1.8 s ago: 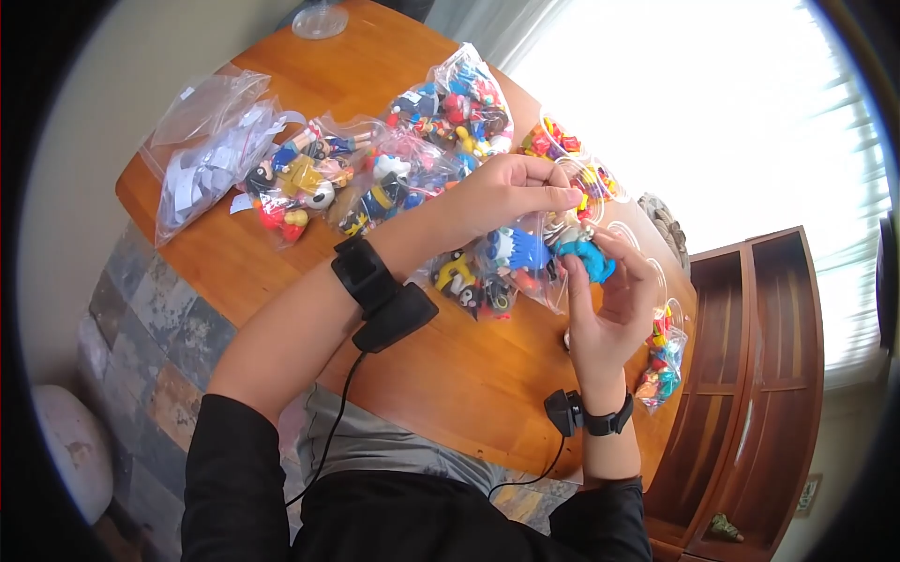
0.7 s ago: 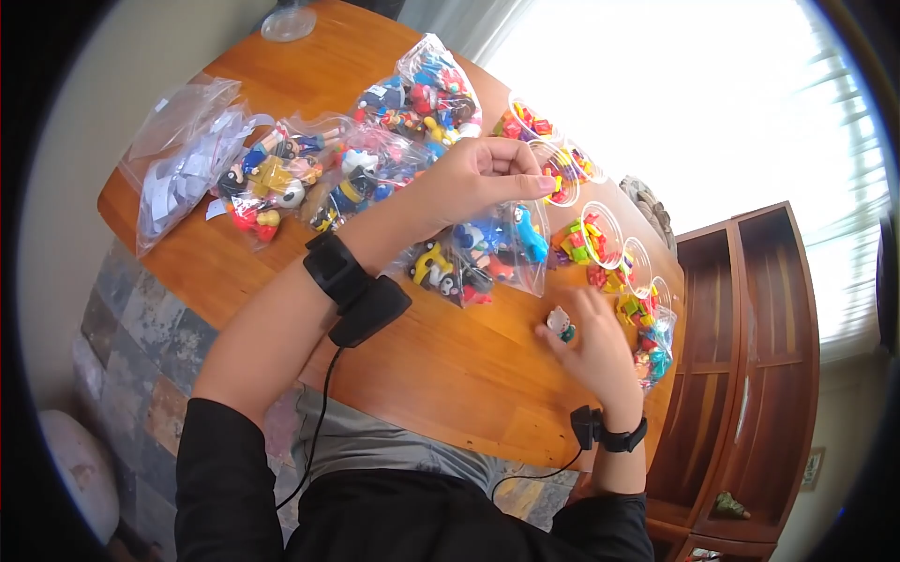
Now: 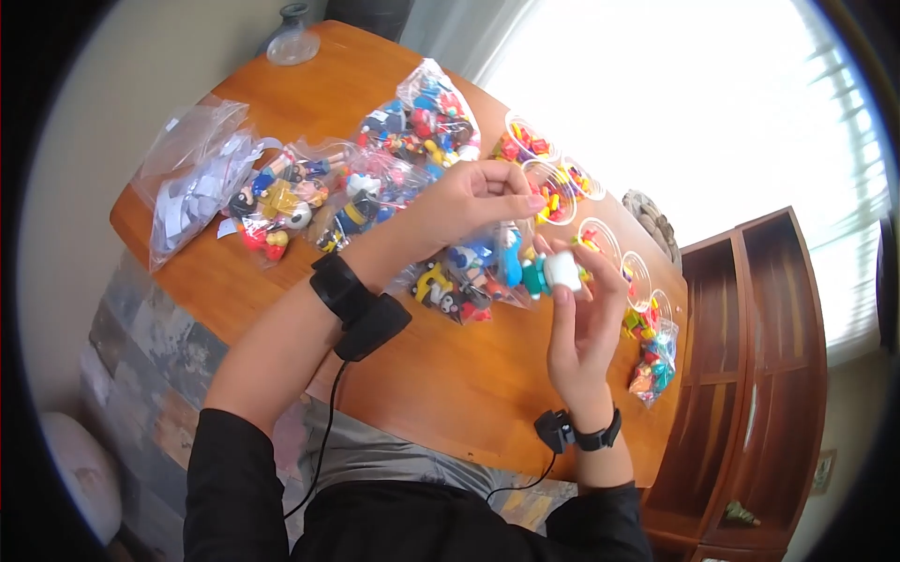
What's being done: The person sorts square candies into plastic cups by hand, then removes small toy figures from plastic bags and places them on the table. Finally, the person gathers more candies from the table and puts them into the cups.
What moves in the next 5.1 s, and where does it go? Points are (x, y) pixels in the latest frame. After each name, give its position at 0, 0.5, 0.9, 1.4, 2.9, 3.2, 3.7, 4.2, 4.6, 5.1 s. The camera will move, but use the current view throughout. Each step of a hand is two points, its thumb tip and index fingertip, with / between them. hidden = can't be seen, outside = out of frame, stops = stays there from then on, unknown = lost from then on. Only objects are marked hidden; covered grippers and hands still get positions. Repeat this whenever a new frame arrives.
turquoise toy figure: (509, 260) (504, 262) (504, 261) (505, 264) (513, 255) (515, 255) (506, 257) (503, 263) (502, 266) (491, 267)
white and green toy figure: (551, 273) (525, 267) (524, 276) (528, 271) (523, 226) (526, 225) (495, 231) (488, 233) stops
black toy figure with yellow hat and grey feet: hidden hidden hidden hidden (537, 296) (642, 255) (570, 235) (567, 234) (556, 214) (534, 222)
left hand: (538, 203)/(524, 210) (539, 205)/(528, 211) (539, 203)/(527, 210) (539, 210)/(524, 216) (522, 177)/(519, 187) (525, 179)/(524, 189) (524, 175)/(524, 190) (523, 175)/(526, 187) (526, 183)/(526, 196) (531, 190)/(525, 201)
right hand: (550, 290)/(572, 246) (525, 287)/(549, 243) (516, 289)/(541, 240) (528, 289)/(545, 250) (513, 300)/(540, 275) (612, 254)/(634, 226) (572, 231)/(565, 205) (574, 217)/(562, 203) (548, 210)/(558, 170) (535, 228)/(548, 201)

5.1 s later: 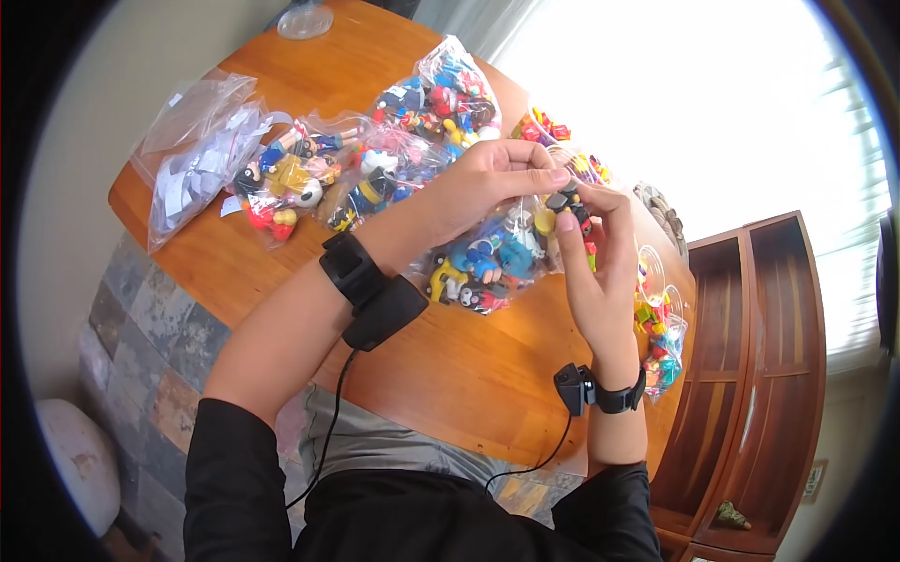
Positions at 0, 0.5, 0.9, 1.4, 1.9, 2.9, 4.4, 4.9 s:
clear zip bag of blue and yellow toys: (494, 257) (497, 260) (496, 262) (505, 264) (618, 314) (620, 349) (386, 81) (386, 81)
turquoise toy figure: (515, 254) (517, 260) (515, 264) (520, 277) hidden hidden hidden hidden
black toy figure with yellow hat and grey feet: (561, 209) (563, 228) (557, 232) (553, 238) (629, 310) (628, 344) (405, 80) (405, 80)
left hand: (560, 177)/(553, 187) (565, 186)/(551, 191) (565, 188)/(551, 195) (570, 201)/(554, 206) (636, 276)/(612, 272) (636, 332)/(630, 319) (598, 263)/(581, 251) outside
right hand: (562, 216)/(576, 188) (591, 226)/(579, 206) (589, 242)/(564, 221) (570, 271)/(558, 231) (674, 327)/(660, 303) (665, 359)/(666, 337) (604, 351)/(607, 339) (605, 351)/(606, 339)

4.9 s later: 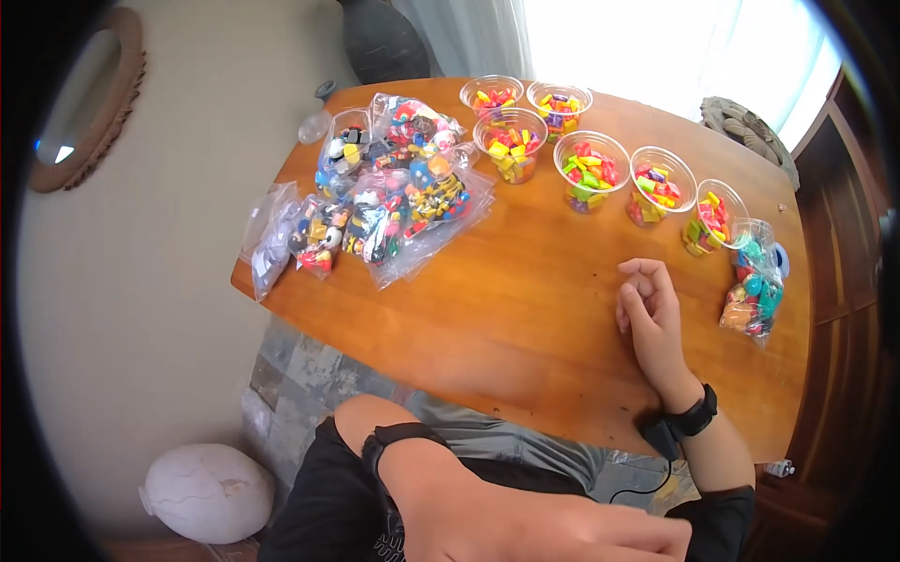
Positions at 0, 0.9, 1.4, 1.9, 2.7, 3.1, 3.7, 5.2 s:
clear zip bag with small white label: (319, 235) (319, 235) (319, 235) (326, 226) (312, 240) (332, 252) (546, 271) (568, 298)
boy figure with blue top and red shoes: hidden hidden hidden hidden hidden (332, 223) (523, 263) (561, 279)
blocky gold toy figure: (319, 232) (319, 232) (319, 232) (319, 231) (303, 258) (312, 267) hidden hidden
round red and yellow toy figure: (315, 261) (315, 261) (315, 261) hidden hidden (354, 305) hidden (611, 293)
left hand: outside (616, 448)/(612, 434) (389, 220)/(359, 189) (336, 236)/(300, 206) (323, 253)/(296, 234) (325, 256)/(320, 225) (542, 288)/(550, 215) (532, 298)/(581, 282)
right hand: (624, 285)/(622, 270) (630, 280)/(629, 265) (635, 272)/(633, 260) (633, 277)/(630, 266) (633, 277)/(629, 267) (629, 279)/(626, 264) (600, 304)/(617, 250) (602, 321)/(599, 305)

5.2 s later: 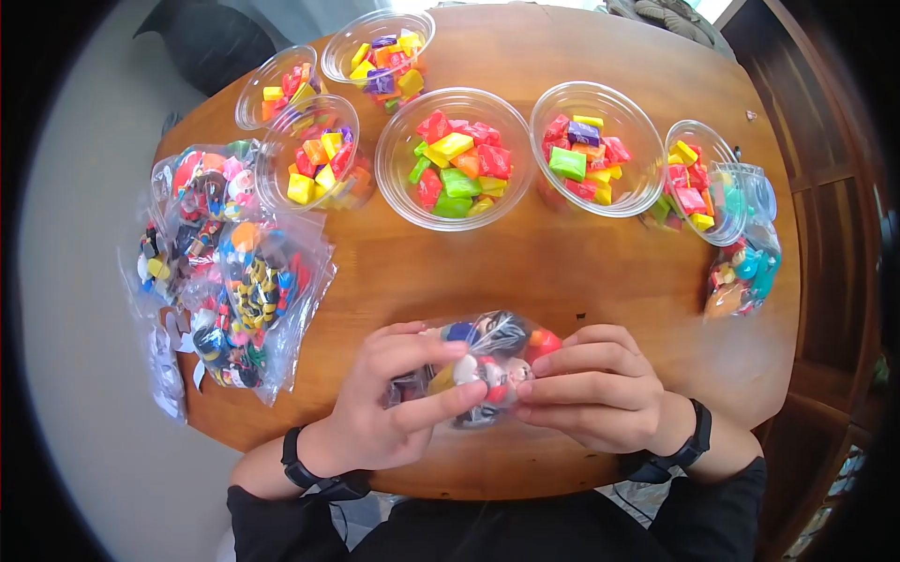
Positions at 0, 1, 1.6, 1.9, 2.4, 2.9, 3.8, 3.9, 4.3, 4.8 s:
clear zip bag with small white label: (481, 368) (469, 388) (582, 350) (631, 353) (649, 354) (627, 369) (435, 307) (372, 309) (374, 297) (379, 284)
boy figure with blue top and red shoes: (464, 334) (444, 349) (414, 364) stops
black-haired figure in dark blue outfit: hidden hidden hidden hidden hidden (447, 368) (442, 393) (442, 396) (477, 375) (654, 300)
white bear figure in red shirt: (492, 377) (470, 404) (574, 356) (614, 355) (641, 359) (577, 365) (498, 327) stops
panda figure in pink outfit: hidden hidden (524, 353) (571, 340) (595, 340) hidden hidden hidden hidden (524, 374)
blocky gold toy figure: hidden hidden hidden hidden hidden (592, 301) (579, 283) stops
round red and yellow toy figure: (541, 346) (530, 383) (639, 358) (660, 370) (633, 297) (598, 227) stops
left hand: (430, 392)/(486, 390) (414, 394)/(415, 405) (461, 405)/(429, 311) (462, 391)/(441, 310) (451, 375)/(438, 311) (442, 376)/(423, 322) (357, 416)/(336, 303) (340, 353)/(303, 282) (332, 399)/(314, 398) (373, 328)/(348, 270)
right hand: (535, 408)/(523, 404) (554, 380)/(564, 368) (698, 368)/(693, 334) (728, 398)/(731, 364) (796, 407)/(770, 362) unknown

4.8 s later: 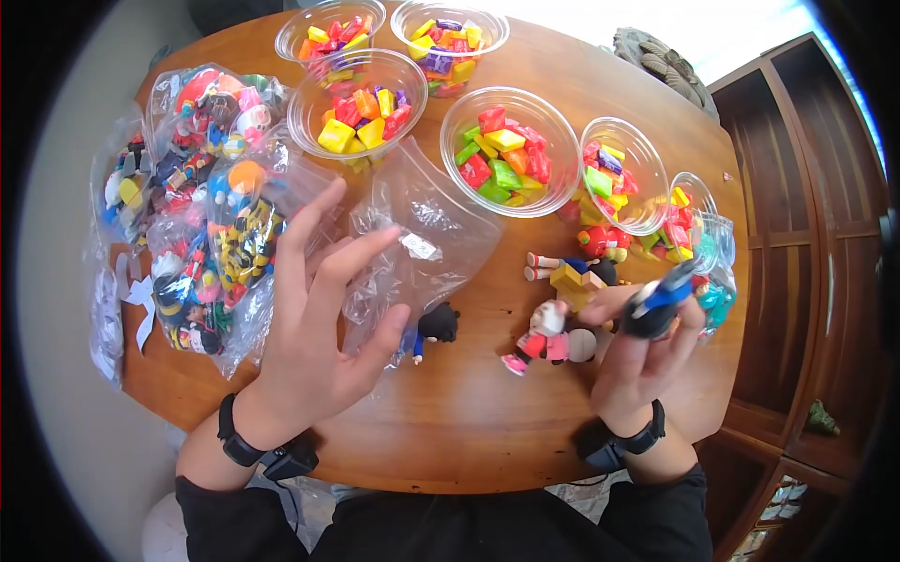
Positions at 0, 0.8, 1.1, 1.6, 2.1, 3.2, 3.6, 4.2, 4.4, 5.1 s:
clear zip bag with small white label: (411, 253) (473, 371) (477, 441) (442, 470) (462, 450) (474, 454) (471, 451) (469, 456) (465, 454) (463, 430)
black-haired figure in dark blue outfit: (658, 303) (567, 356) (527, 453) (466, 480) (477, 423) (479, 459) (468, 460) (468, 464) (464, 464) (463, 452)
white bear figure in red shirt: (539, 336) (539, 336) (539, 336) (539, 336) (539, 336) (539, 336) (504, 321) (505, 415) (491, 428) (466, 418)
left hand: (390, 299)/(392, 231) (380, 369)/(411, 374) (414, 407)/(460, 395) (443, 505)/(486, 445) (450, 465)/(484, 381) (452, 434)/(450, 414) (456, 439)/(459, 425) (448, 443)/(468, 430) (448, 438)/(469, 430) (394, 363)/(427, 304)
right hand: (620, 334)/(663, 273) (564, 396)/(590, 315) (523, 471)/(527, 422) (488, 482)/(469, 466) (510, 501)/(482, 399) (526, 414)/(534, 397) (510, 355)/(503, 308) (531, 434)/(513, 386) (499, 440)/(488, 402) (489, 422)/(486, 408)

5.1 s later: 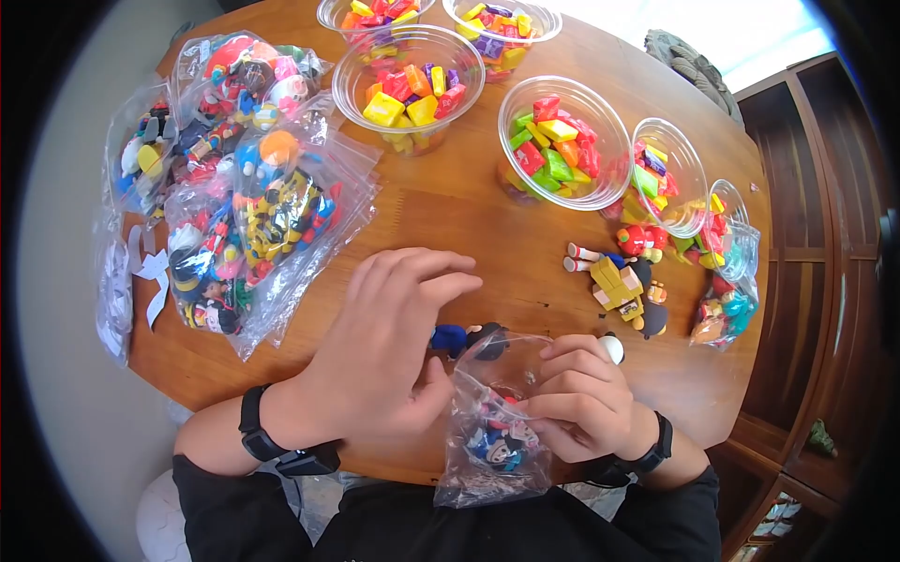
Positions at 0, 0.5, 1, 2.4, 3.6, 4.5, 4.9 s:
clear zip bag with small white label: (495, 424) (500, 423) (498, 438) (490, 439) (462, 408) stops
boy figure with blue top and red shoes: (453, 339) (466, 297) (530, 388) (479, 418) (450, 394) (445, 400) (445, 399)
black-haired figure in dark blue outfit: (494, 447) (493, 447) (494, 452) (495, 458) (457, 428) (450, 439) (450, 440)
white bear figure in red shirt: (506, 413) (511, 418) (514, 424) hidden (487, 402) (485, 417) (485, 418)
panda figure in pink outfit: (609, 348) (609, 348) (609, 348) (609, 348) (581, 365) (589, 376) (580, 357)
left hand: (428, 352)/(471, 292) (449, 321)/(459, 276) (490, 430)/(517, 358) (484, 412)/(497, 401) (467, 363)/(478, 341) (468, 361)/(470, 345) (457, 353)/(459, 336)
right hand: (521, 417)/(522, 403) (558, 389)/(566, 361) (539, 422)/(563, 365) (506, 433)/(500, 377) (554, 344)/(569, 346) (596, 349)/(606, 330) (556, 354)/(551, 309)

